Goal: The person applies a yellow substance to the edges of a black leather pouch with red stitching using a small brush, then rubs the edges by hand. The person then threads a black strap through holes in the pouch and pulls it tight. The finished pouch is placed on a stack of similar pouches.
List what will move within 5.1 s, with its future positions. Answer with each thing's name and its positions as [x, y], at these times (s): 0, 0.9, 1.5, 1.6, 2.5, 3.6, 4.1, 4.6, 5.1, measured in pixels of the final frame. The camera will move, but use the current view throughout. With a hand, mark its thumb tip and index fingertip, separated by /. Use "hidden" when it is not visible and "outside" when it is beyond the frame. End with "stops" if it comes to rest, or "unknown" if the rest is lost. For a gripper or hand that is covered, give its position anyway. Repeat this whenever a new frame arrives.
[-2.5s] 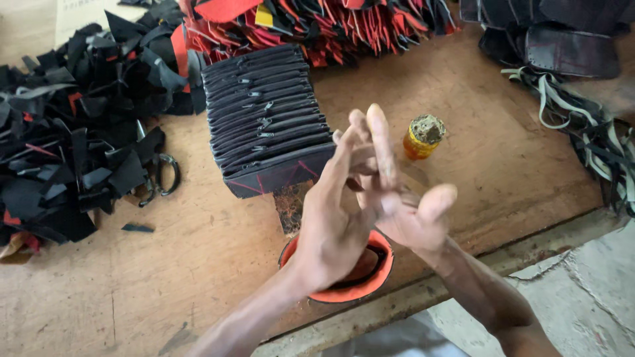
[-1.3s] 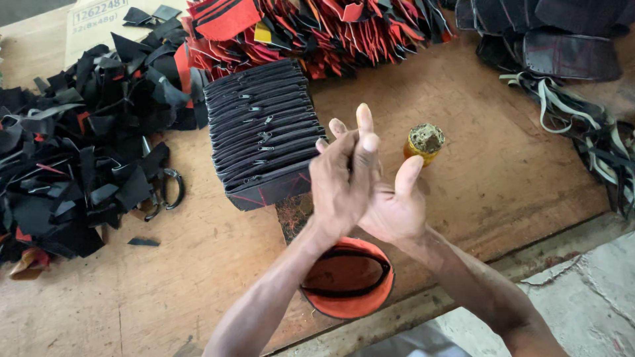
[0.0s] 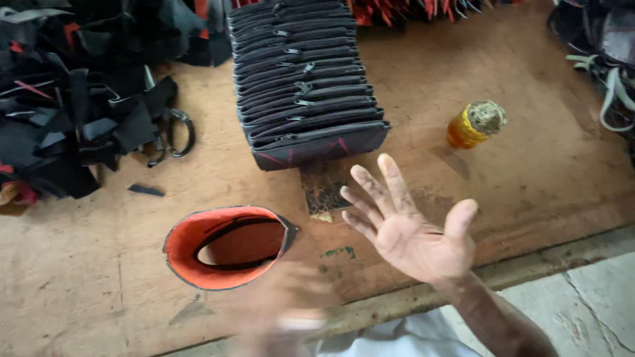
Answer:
left hand: [315, 296]/[302, 266] [382, 226]/[370, 200] [377, 224]/[361, 189] [373, 220]/[361, 192] [359, 221]/[353, 184] [353, 201]/[352, 193] [370, 256]/[380, 241] [360, 248]/[354, 255] [355, 249]/[359, 236]
right hand: [476, 201]/[381, 159] [432, 208]/[355, 184] [434, 205]/[359, 183] [431, 213]/[356, 187] [432, 214]/[354, 186] [417, 217]/[342, 202] [428, 209]/[368, 245] [406, 264]/[383, 216] [398, 198]/[410, 208]

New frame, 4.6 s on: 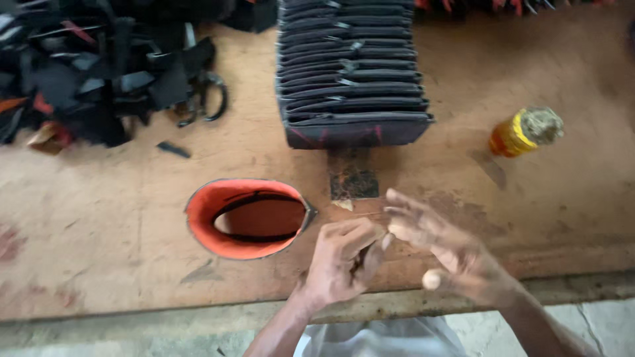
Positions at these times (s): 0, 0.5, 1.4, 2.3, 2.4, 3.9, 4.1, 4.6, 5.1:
black leather pouch with orange lining: [249, 218] [249, 218] [220, 229] [261, 263] [271, 270] [301, 278] stops
left hand: [380, 243]/[373, 248] [374, 243]/[379, 231] [325, 352]/[342, 336] [181, 259]/[200, 227] [227, 270]/[220, 226] [271, 234]/[270, 208] stops
right hand: [426, 265]/[409, 214] [425, 198]/[435, 210] [267, 227]/[244, 185] [271, 216]/[259, 199] [273, 221]/[259, 215] [285, 231]/[281, 215] [281, 232]/[280, 217] [278, 232]/[279, 216] [282, 224]/[282, 213]

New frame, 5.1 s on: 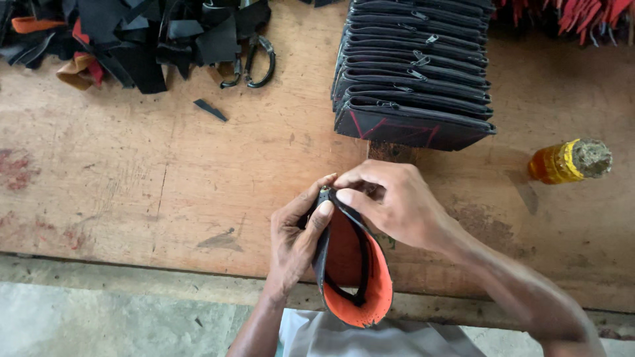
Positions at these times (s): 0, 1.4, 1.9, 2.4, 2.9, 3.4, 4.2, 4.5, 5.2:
left hand: [330, 205]/[330, 179] [323, 207]/[327, 177] [324, 210]/[332, 180] [325, 211]/[327, 180] [319, 209]/[325, 180] [324, 216]/[323, 178] [332, 238]/[312, 183] [331, 241]/[314, 186] [331, 243]/[313, 186]
right hand: [345, 196]/[342, 185] [342, 202]/[337, 187] [344, 205]/[339, 189] [340, 206]/[338, 192] [338, 207]/[336, 193] [341, 213]/[337, 193] [347, 238]/[341, 183] [349, 236]/[343, 196] [349, 236]/[340, 199]

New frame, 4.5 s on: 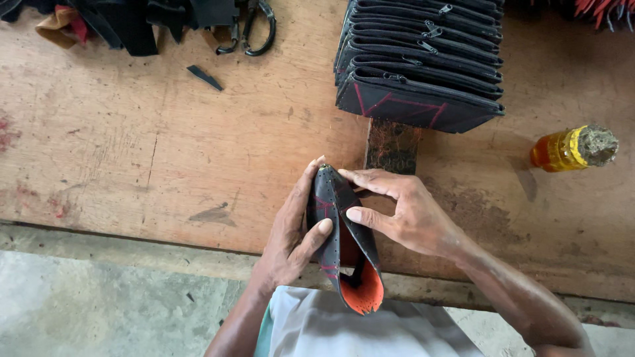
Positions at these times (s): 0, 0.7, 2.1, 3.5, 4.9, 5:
black leather pouch with orange lining: [343, 239] [343, 240] [342, 208] [342, 213] [335, 214] [335, 214]
left hand: [330, 221]/[314, 164] [330, 224]/[312, 164] [336, 215]/[297, 151] [339, 222]/[302, 153] [325, 200]/[301, 143] [323, 197]/[301, 140]
right hand: [349, 217]/[344, 175] [348, 217]/[341, 178] [355, 197]/[349, 158] [358, 215]/[353, 170] [341, 192]/[337, 167] [340, 191]/[333, 169]

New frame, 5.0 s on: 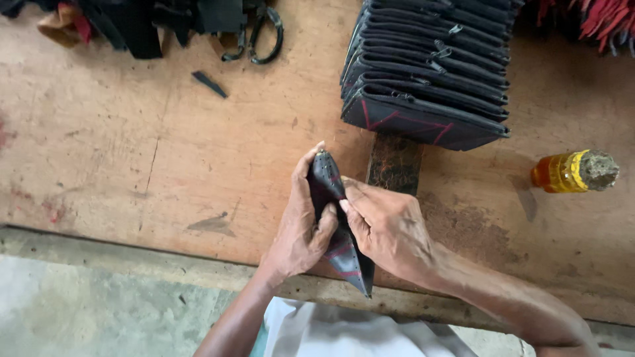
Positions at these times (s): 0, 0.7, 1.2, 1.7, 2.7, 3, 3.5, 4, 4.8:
black leather pouch with orange lining: [340, 225] [309, 197] [321, 221] [328, 222] [335, 235] [332, 233] [333, 235] stops
left hand: [329, 207]/[309, 149] [281, 188]/[249, 177] [315, 234]/[284, 213] [309, 217]/[297, 207] [343, 243]/[321, 197] [330, 233]/[299, 167] [325, 230]/[300, 167] [332, 225]/[304, 168] [326, 213]/[307, 160]
right hand: [346, 202]/[341, 179] [364, 200]/[360, 146] [336, 207]/[342, 166] [336, 204]/[346, 184] [333, 205]/[337, 178] [342, 219]/[345, 194] [338, 223]/[359, 218] [342, 221]/[364, 205] [336, 216]/[360, 209]

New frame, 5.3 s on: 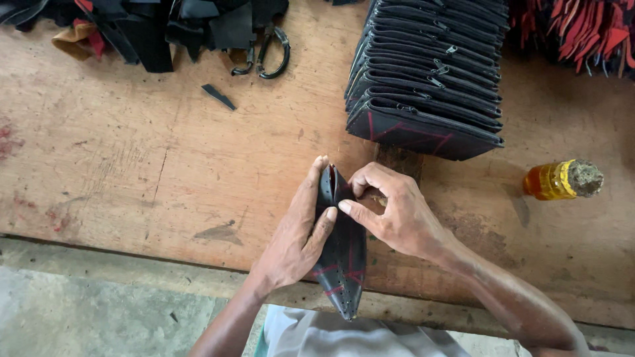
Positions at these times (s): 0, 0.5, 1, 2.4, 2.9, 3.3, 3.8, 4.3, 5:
left hand: [333, 210]/[316, 159] [333, 204]/[323, 161] [335, 203]/[328, 158] [329, 187]/[330, 164] [330, 184]/[329, 167] [327, 183]/[328, 172] [330, 185]/[332, 171] [322, 195]/[301, 150] [324, 222]/[315, 174]
right hand: [344, 206]/[355, 193] [346, 200]/[352, 183] [348, 197]/[355, 183] [342, 188]/[351, 171] [342, 182]/[346, 170] [340, 182]/[342, 172] [343, 180]/[343, 172] [354, 180]/[354, 151] [360, 218]/[355, 191]

